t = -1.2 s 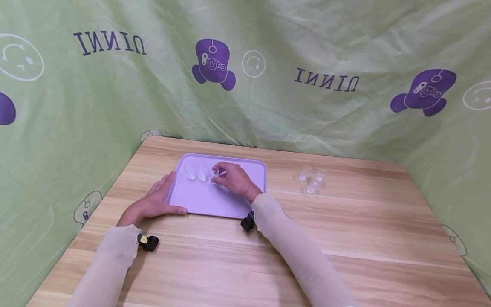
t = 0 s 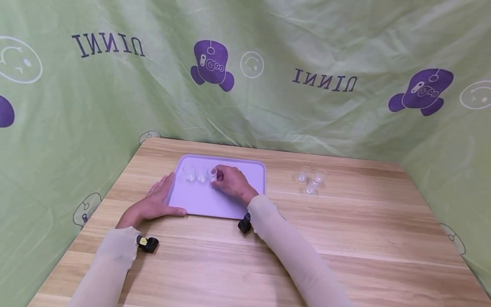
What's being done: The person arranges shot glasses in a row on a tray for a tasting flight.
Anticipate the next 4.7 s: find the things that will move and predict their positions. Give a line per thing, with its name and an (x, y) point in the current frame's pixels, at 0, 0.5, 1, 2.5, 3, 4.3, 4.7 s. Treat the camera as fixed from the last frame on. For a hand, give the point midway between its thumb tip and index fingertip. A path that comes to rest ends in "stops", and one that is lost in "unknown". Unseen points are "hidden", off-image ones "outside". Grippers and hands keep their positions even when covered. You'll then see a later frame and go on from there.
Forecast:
right hand: (211, 180) (213, 180) (222, 179) (279, 187) (302, 183) (314, 180) (314, 181)

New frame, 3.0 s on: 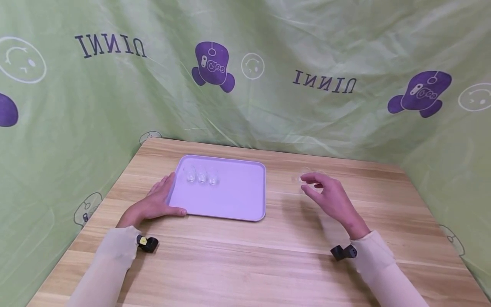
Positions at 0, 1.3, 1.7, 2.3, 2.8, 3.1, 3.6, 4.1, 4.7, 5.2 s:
clear shot glass: (311, 188) (311, 188) (311, 188) (311, 188) (311, 188) (311, 189) (311, 188) (310, 188) (300, 185) (289, 183)
right hand: (302, 183) (314, 181) (314, 181) (312, 184) (311, 186) (311, 188) (311, 189) (310, 189) (299, 186) (288, 183)

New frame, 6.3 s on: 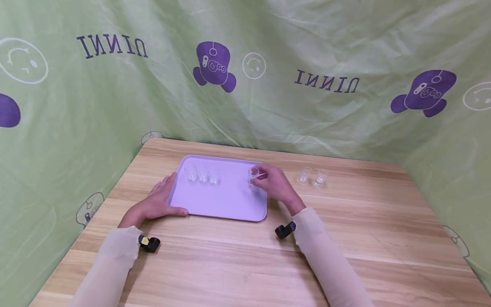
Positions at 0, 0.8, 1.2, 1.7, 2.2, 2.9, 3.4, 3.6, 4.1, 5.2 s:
clear shot glass: (252, 177) (233, 177) (229, 178) stops
right hand: (250, 178) (231, 179) (227, 179) (224, 179) (223, 179) (224, 179) (226, 180) (228, 180) (239, 177) (297, 176)

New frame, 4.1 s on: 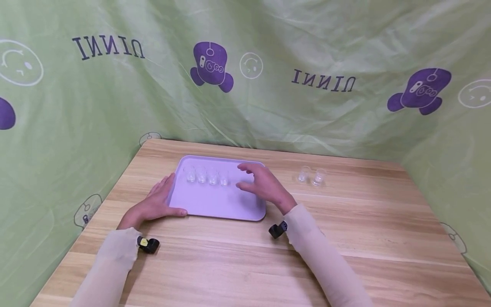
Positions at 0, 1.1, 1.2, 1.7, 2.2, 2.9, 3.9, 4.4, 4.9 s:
right hand: (237, 177) (295, 175) (300, 173) (317, 170) stops

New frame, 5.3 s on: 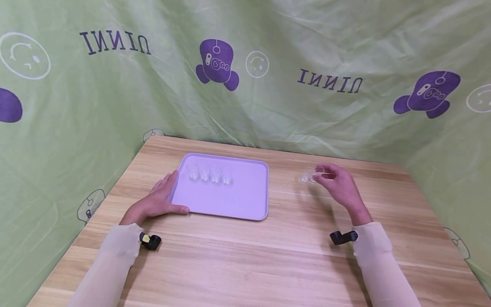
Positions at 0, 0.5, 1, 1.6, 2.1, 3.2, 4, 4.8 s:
clear shot glass: (316, 175) (297, 175) (272, 177) (255, 178) (247, 177) (240, 178) stops
right hand: (316, 172) (295, 172) (270, 175) (252, 178) (245, 176) (237, 178) stops

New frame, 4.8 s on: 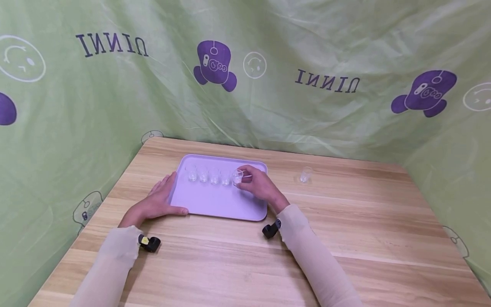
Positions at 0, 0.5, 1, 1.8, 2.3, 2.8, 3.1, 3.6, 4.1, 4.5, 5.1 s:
right hand: (236, 179) (243, 179) (262, 174) (297, 168) (305, 169) (306, 171) stops

